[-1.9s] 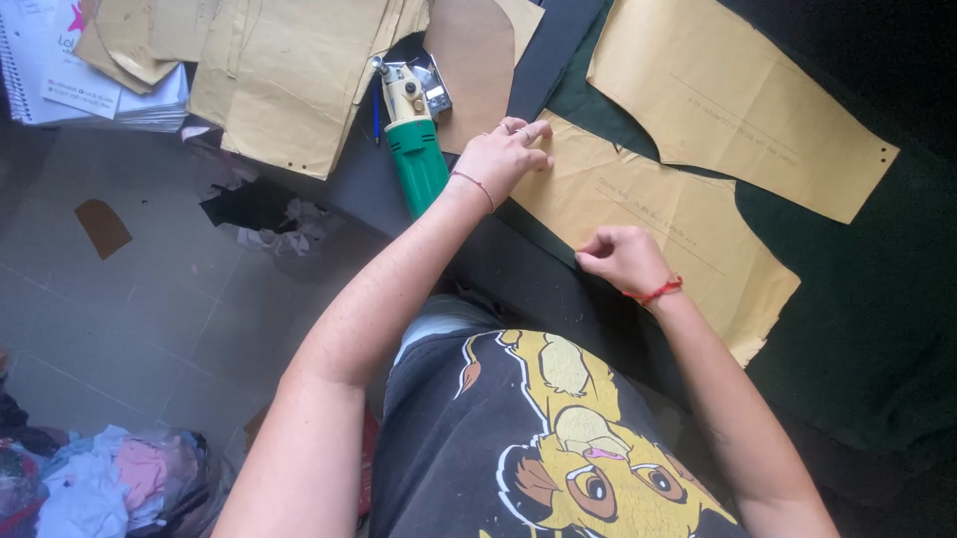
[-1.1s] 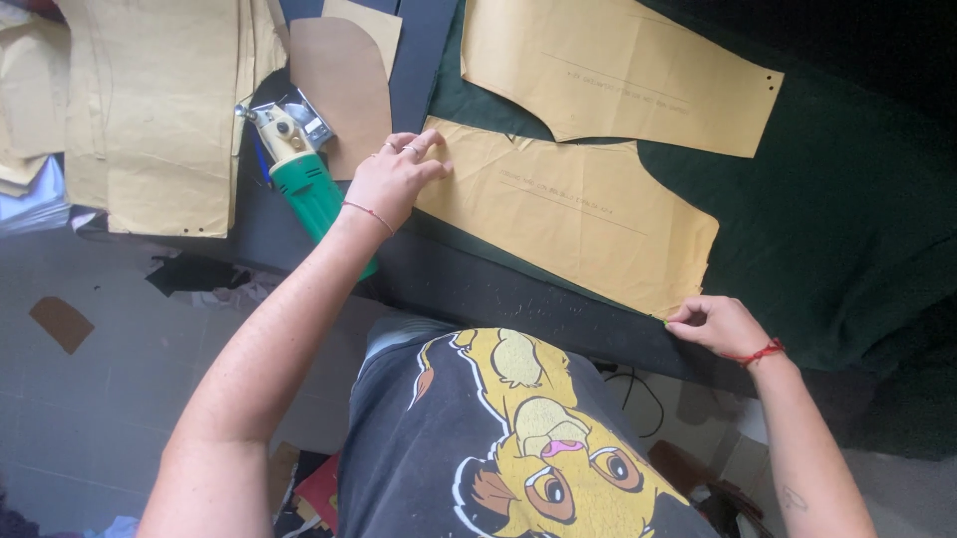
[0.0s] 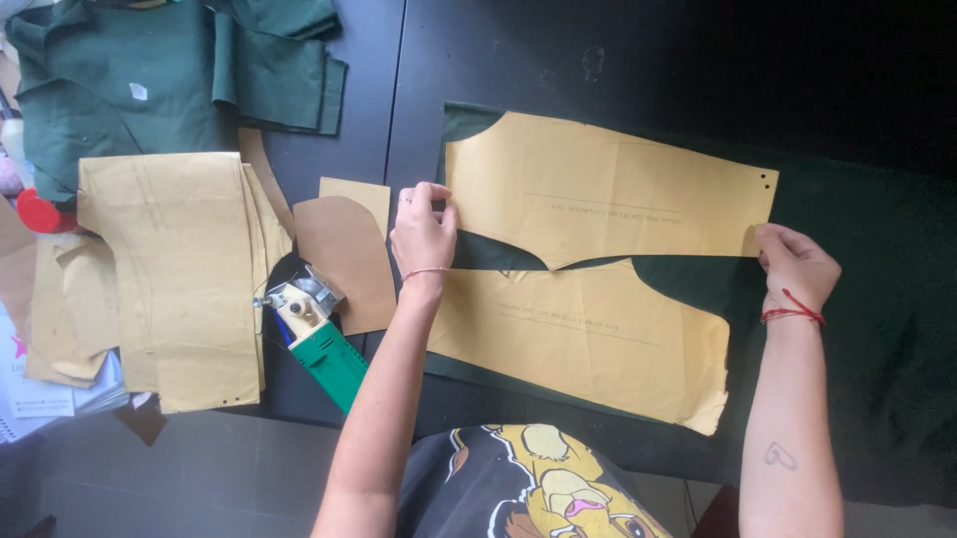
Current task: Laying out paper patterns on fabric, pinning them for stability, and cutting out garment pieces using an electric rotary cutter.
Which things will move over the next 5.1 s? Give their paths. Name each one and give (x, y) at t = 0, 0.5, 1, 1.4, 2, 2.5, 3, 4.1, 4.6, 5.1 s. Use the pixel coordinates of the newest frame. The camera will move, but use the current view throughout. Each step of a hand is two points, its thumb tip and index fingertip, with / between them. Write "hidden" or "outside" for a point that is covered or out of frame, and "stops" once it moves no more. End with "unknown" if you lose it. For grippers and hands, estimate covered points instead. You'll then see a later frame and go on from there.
small bright green chalk: hidden hidden hidden (568, 265) (627, 256) (733, 260) (752, 253) (731, 187) (603, 131) (751, 169)
left hand: (444, 206)/(445, 199) (516, 224)/(535, 205) (567, 244)/(517, 172) (566, 250)/(518, 173) (562, 250)/(517, 173) (587, 219)/(596, 190) (733, 250)/(757, 178) (635, 213)/(647, 186) (608, 216)/(590, 139) (607, 213)/(586, 140)
right hand: (758, 228)/(768, 223) (759, 226)/(766, 222) (760, 224)/(768, 218) (570, 273)/(569, 265) (628, 262)/(632, 255) (735, 264)/(740, 260) (759, 255)/(760, 250) (731, 193)/(737, 186) (606, 138)/(607, 130) (759, 169)/(763, 158)

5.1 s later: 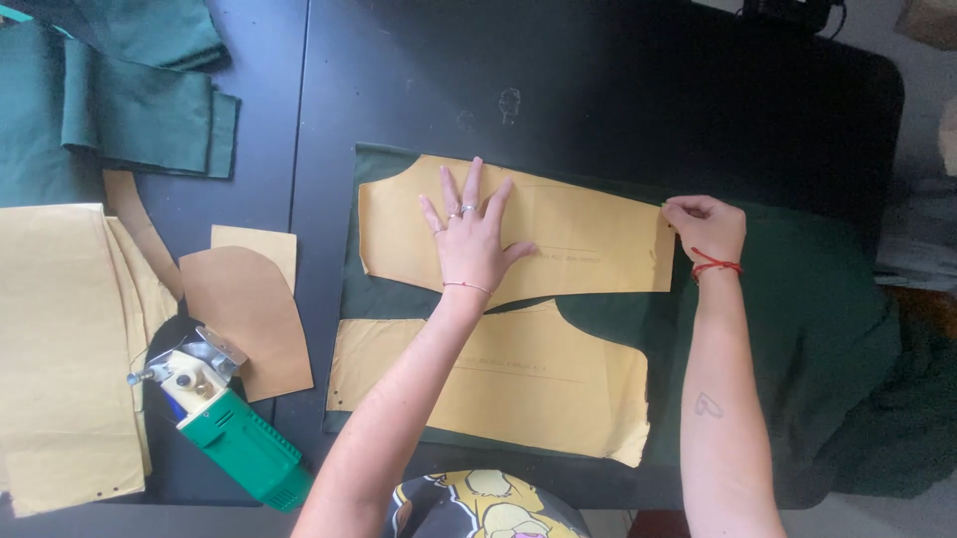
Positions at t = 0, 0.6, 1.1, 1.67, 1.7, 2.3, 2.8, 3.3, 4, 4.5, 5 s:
tan paper trouser pattern with pointed side: (511, 232) (511, 232) (511, 232) (511, 232) (511, 232) (511, 232) (511, 232) (511, 232) (511, 232) (470, 254) (391, 358)
small bright green chalk: (662, 206) (383, 249) (356, 261) (361, 180) (361, 176) (403, 171) (430, 208) (406, 282) (669, 356) (693, 402) (693, 402)
left hand: (532, 252)/(508, 182) (450, 324)/(394, 265) (443, 321)/(405, 267) (437, 319)/(400, 262) (436, 319)/(400, 261) (429, 323)/(400, 264) (382, 258)/(375, 255) (370, 254)/(382, 250) (393, 252)/(356, 228) (300, 285)/(305, 270) (211, 429)/(200, 414)
right hand: (670, 207)/(672, 197) (384, 254)/(372, 240) (354, 261)/(344, 241) (354, 184)/(353, 155) (354, 182)/(351, 152) (403, 179)/(397, 166) (422, 212)/(420, 198) (405, 292)/(400, 282) (667, 368)/(672, 360) (616, 410)/(630, 399) (619, 375)/(622, 360)

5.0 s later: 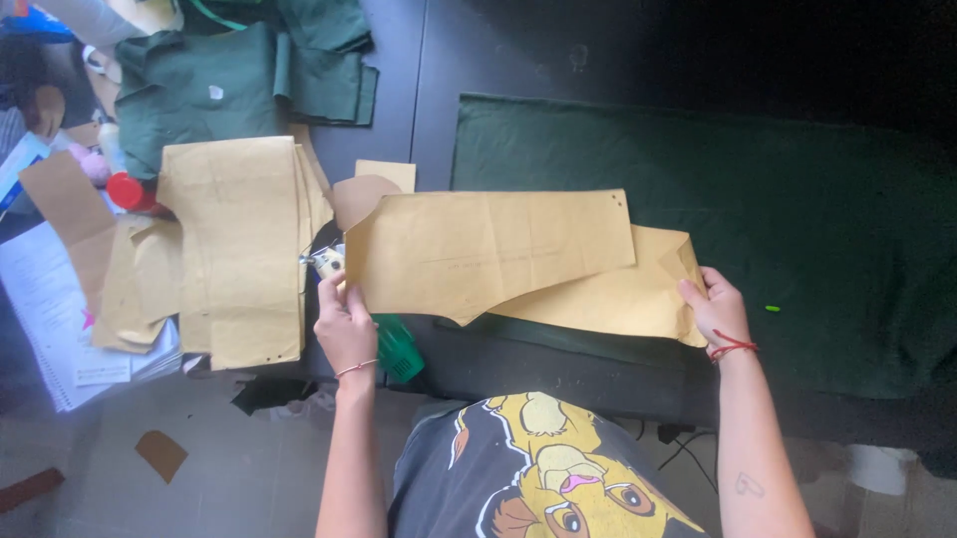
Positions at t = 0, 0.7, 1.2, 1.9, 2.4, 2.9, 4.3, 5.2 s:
tan paper trouser pattern with pointed side: (481, 251) (198, 227) (218, 298) stops
tan paper trouser pattern with crumpled corner: (576, 296) (532, 153) (270, 184) stops
green electric rotary cutter: (374, 321) (374, 321) (374, 321) (442, 314) (736, 466) (755, 439) (810, 291) (726, 259)
left hand: (351, 287)/(344, 275) (148, 375)/(141, 373) (194, 384)/(165, 390) (263, 310)/(265, 300) (646, 383)/(665, 370) (692, 380)/(718, 366) (678, 309)/(691, 301) (676, 309)/(686, 301)
right hand: (688, 281)/(691, 270) (647, 189)/(659, 175) (368, 121)/(363, 124) (426, 332)/(445, 289) (706, 487)/(739, 466) (717, 446)/(748, 433) (827, 328)/(808, 285) (728, 296)/(727, 255)

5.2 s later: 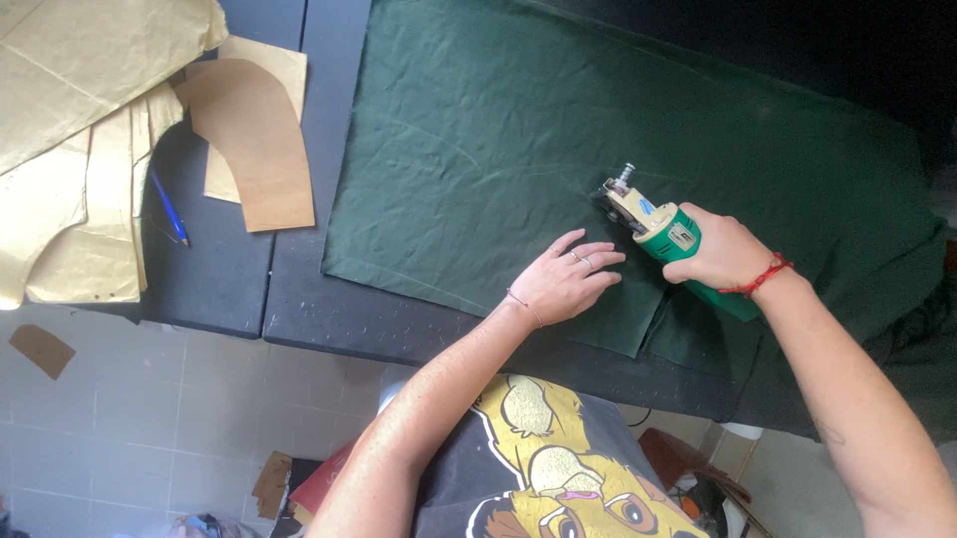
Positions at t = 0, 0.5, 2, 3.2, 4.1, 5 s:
green electric rotary cutter: (668, 235) (627, 205) (501, 157) (603, 316) (692, 372) (656, 352)
left hand: (604, 284)/(615, 278) (598, 283)/(609, 280) (339, 255)/(337, 255) (332, 261)/(332, 263) (308, 286)/(307, 282) (321, 275)/(310, 278)
right hand: (660, 279)/(671, 230) (614, 251)/(633, 208) (525, 204)/(517, 150) (603, 370)/(606, 306) (708, 415)/(695, 364) (663, 399)/(659, 344)

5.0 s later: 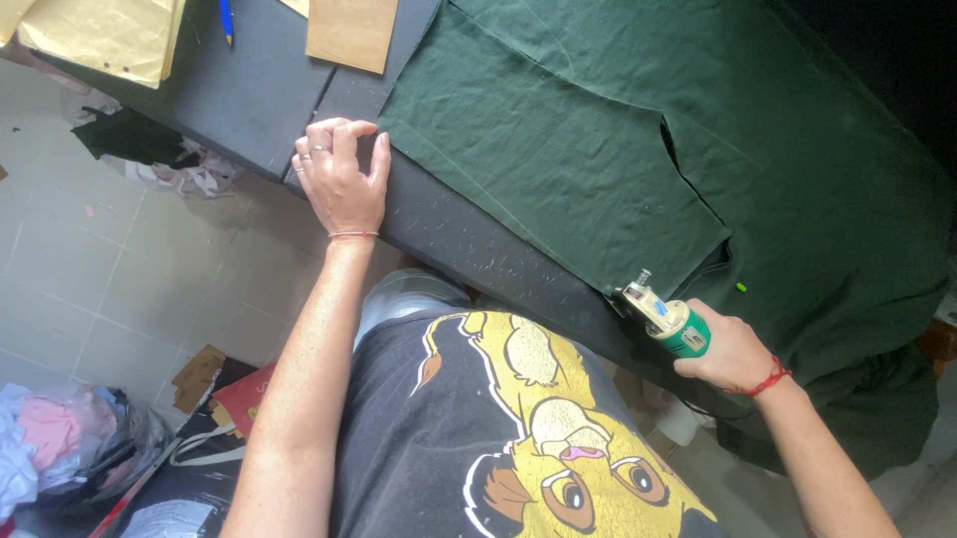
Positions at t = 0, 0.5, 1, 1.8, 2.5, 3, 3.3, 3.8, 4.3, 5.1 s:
green electric rotary cutter: (673, 324) (653, 306) (625, 286) (583, 251) (540, 212) (498, 177) (471, 151) (470, 149) (717, 305) (693, 291)
thin dark green fabric scrap: hidden hidden hidden hidden hidden hidden hidden (421, 166) (507, 227) (349, 220)
left hand: (381, 133)/(368, 132) (379, 130)/(369, 129) (374, 128)/(368, 130) (371, 127)/(365, 128) (369, 127)/(361, 125) (367, 124)/(362, 123) (365, 123)/(360, 122) (368, 127)/(358, 117) (452, 180)/(432, 180) (303, 245)/(305, 227)
right hand: (667, 369)/(675, 319) (645, 353)/(657, 303) (618, 332)/(631, 281) (576, 299)/(593, 251) (532, 262)/(550, 214) (493, 224)/(510, 173) (465, 198)/(483, 149) (448, 195)/(468, 123) (662, 325)/(692, 307) (646, 313)/(678, 283)

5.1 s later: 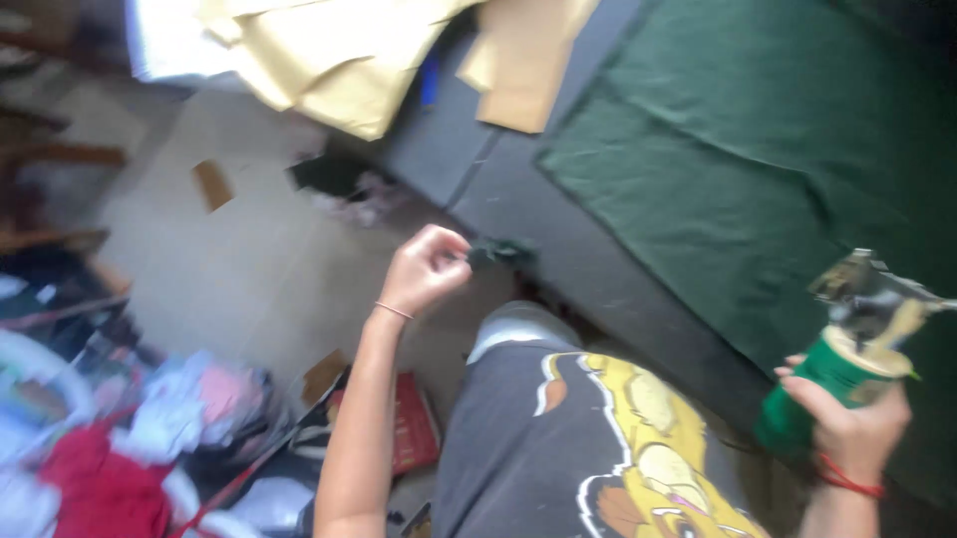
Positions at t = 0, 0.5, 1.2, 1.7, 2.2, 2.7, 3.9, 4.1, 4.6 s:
green electric rotary cutter: (845, 359) (820, 335) (835, 388) (876, 355) (939, 309) outside outside outside (956, 225)
dark green fabric trouser piece: (695, 224) (695, 224) (575, 173) (603, 190) stops
left hand: (461, 268)/(465, 254) (409, 171)/(414, 162) (493, 113)/(486, 111) (824, 278)/(878, 254) (845, 275)/(875, 262) (850, 274)/(876, 263) (860, 291)/(885, 276) (857, 287)/(889, 274) (857, 288)/(877, 281)
right hand: (786, 375)/(826, 348) (759, 349)/(790, 332) (797, 390)/(815, 386) (824, 345)/(850, 351) (875, 299)/(899, 307) (951, 218)/outside outside outside outside

